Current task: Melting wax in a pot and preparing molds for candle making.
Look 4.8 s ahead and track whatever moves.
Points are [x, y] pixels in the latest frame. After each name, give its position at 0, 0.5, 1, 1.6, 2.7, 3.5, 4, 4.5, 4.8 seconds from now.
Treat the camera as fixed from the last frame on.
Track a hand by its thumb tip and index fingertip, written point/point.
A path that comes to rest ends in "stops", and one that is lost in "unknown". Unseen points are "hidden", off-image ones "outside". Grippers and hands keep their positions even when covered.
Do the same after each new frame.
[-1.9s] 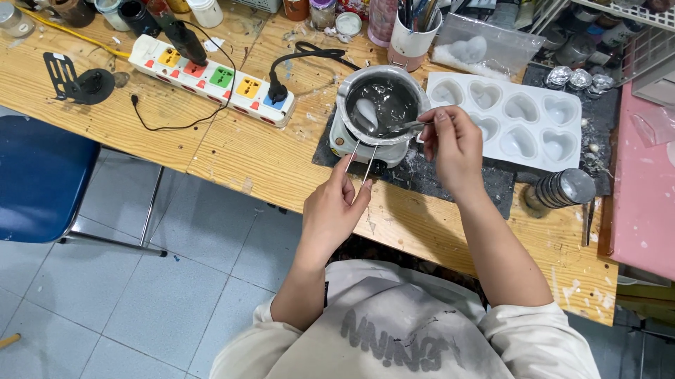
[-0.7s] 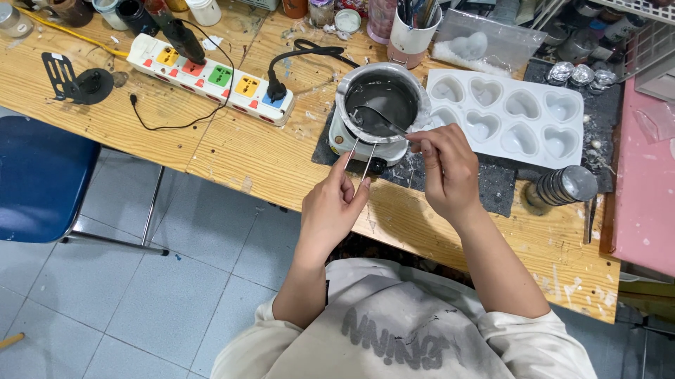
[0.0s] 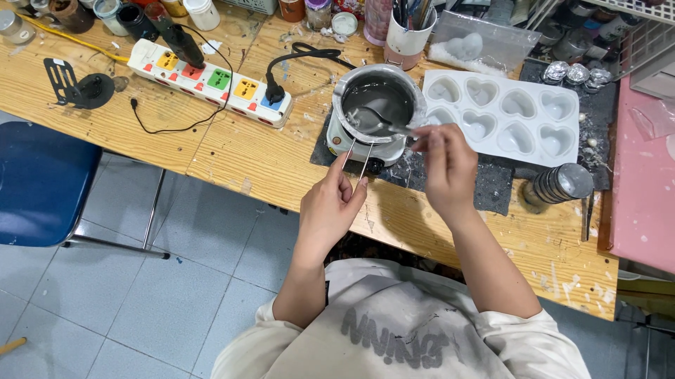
metal spoon: [392, 127] [472, 125] [656, 153] [437, 118] [402, 133] [405, 130] [407, 128] [414, 119] [402, 120]
right hand: [426, 137]/[414, 136] [547, 136]/[525, 134] outside/[662, 165] [493, 130]/[477, 130] [446, 133]/[429, 134] [428, 129]/[419, 132] [450, 108]/[432, 120] [472, 97]/[455, 108] [463, 105]/[446, 113]

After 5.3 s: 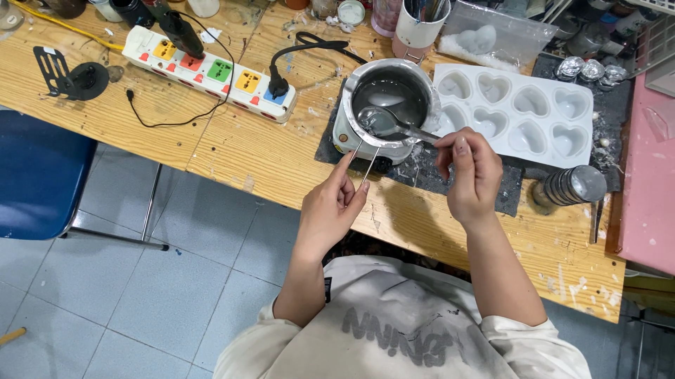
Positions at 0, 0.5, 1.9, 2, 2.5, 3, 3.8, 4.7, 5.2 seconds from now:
metal spoon: [409, 130] [407, 135] [415, 129] [418, 129] [517, 122] outside [447, 124] [420, 130] [443, 95]
right hand: [462, 140]/[442, 144] [451, 151]/[434, 155] [482, 127]/[462, 132] [485, 127]/[465, 132] [609, 143]/[579, 143] outside [499, 146]/[484, 142] [464, 121]/[442, 127] [469, 113]/[460, 113]

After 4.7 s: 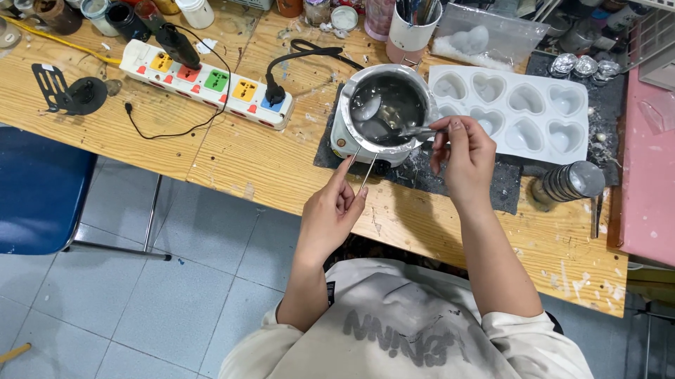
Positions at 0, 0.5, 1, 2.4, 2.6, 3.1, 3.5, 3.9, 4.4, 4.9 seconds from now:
metal spoon: [413, 132] [434, 96] [414, 132] [418, 122] [414, 115] [424, 117] [408, 128] [420, 114] [436, 96] [430, 117]
right hand: [456, 120]/[435, 128] [460, 113]/[451, 113] [451, 121]/[434, 129] [463, 112]/[443, 116] [477, 108]/[456, 111] [454, 123]/[446, 127] [455, 116]/[436, 123] [474, 107]/[454, 112] [468, 123]/[456, 123] [442, 135]/[436, 132]

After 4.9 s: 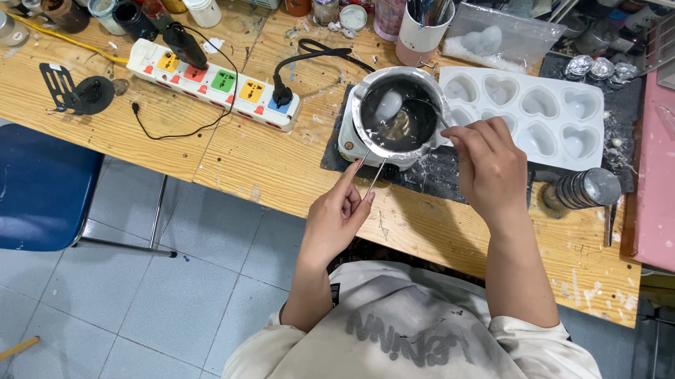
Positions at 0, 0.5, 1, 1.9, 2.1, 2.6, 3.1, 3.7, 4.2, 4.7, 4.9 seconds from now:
metal spoon: [440, 120] [427, 138] [434, 127] [428, 120] [432, 118] [428, 145] [420, 138] [421, 146] [420, 146] [418, 146] [424, 136]
left hand: [373, 199]/[361, 159] [374, 198]/[361, 159] [374, 198]/[360, 159] [372, 199]/[360, 159] [371, 199]/[358, 160] [370, 199]/[359, 160] [371, 200]/[361, 160] [371, 199]/[359, 160] [374, 198]/[359, 160] [375, 193]/[353, 163] [375, 191]/[350, 171]
right hand: [452, 138]/[446, 135] [462, 131]/[445, 137] [485, 121]/[464, 127] [448, 143]/[440, 138] [454, 139]/[447, 135] [463, 139]/[448, 146] [482, 137]/[459, 143] [480, 159]/[457, 163] [473, 164]/[451, 166] [461, 173]/[444, 173] [466, 163]/[451, 161]

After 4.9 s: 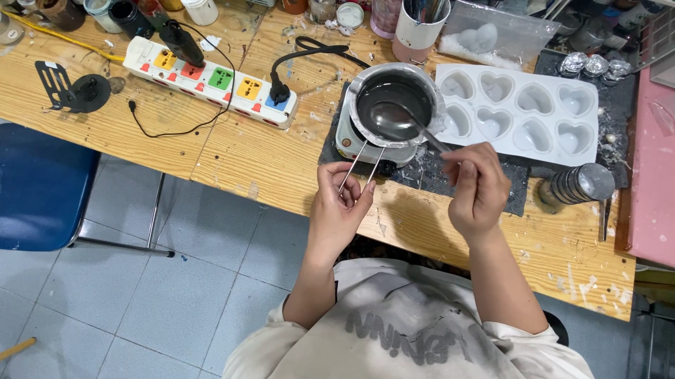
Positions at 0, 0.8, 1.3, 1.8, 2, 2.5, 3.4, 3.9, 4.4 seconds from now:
metal spoon: [422, 131] [420, 130] [421, 136] [413, 139] [414, 140] [418, 132] outside [469, 111] [420, 134]
left hand: [373, 186]/[348, 167] [371, 189]/[351, 167] [371, 189]/[351, 166] [371, 189]/[351, 166] [371, 189]/[351, 166] [374, 191]/[360, 170] [372, 192]/[358, 153] stops
right hand: [463, 157]/[448, 155] [490, 124]/[466, 131] [476, 149]/[455, 153] [452, 164]/[439, 165] [447, 167]/[438, 168] [487, 134]/[464, 138] outside [530, 144]/[511, 135] [454, 122]/[438, 128]

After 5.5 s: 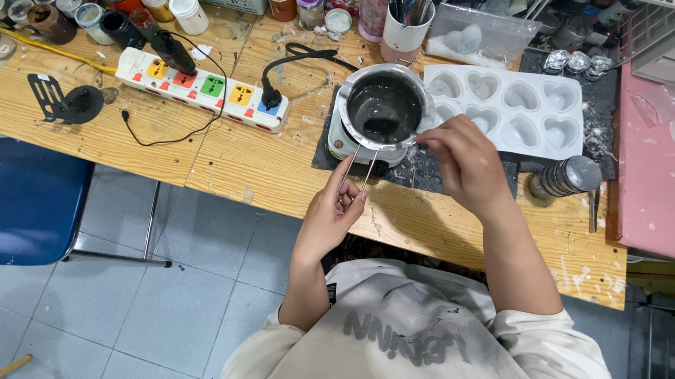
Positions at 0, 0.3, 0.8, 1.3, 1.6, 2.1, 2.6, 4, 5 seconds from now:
metal spoon: [409, 138] [419, 119] [409, 128] [420, 112] [422, 121] [401, 120] [426, 100] [511, 182] [476, 202]
left hand: [365, 198]/[352, 153] [366, 197]/[352, 154] [365, 197]/[353, 153] [365, 197]/[352, 153] [365, 197]/[352, 154] [365, 197]/[352, 154] [365, 196]/[351, 153] [381, 199]/[361, 180] [439, 113]/[436, 113]
right hand: [430, 139]/[423, 137] [436, 128]/[426, 124] [453, 116]/[434, 123] [449, 112]/[436, 116] [439, 122]/[432, 124] [466, 110]/[443, 118] [469, 122]/[456, 122] [540, 212]/[530, 200] [491, 197]/[492, 189]

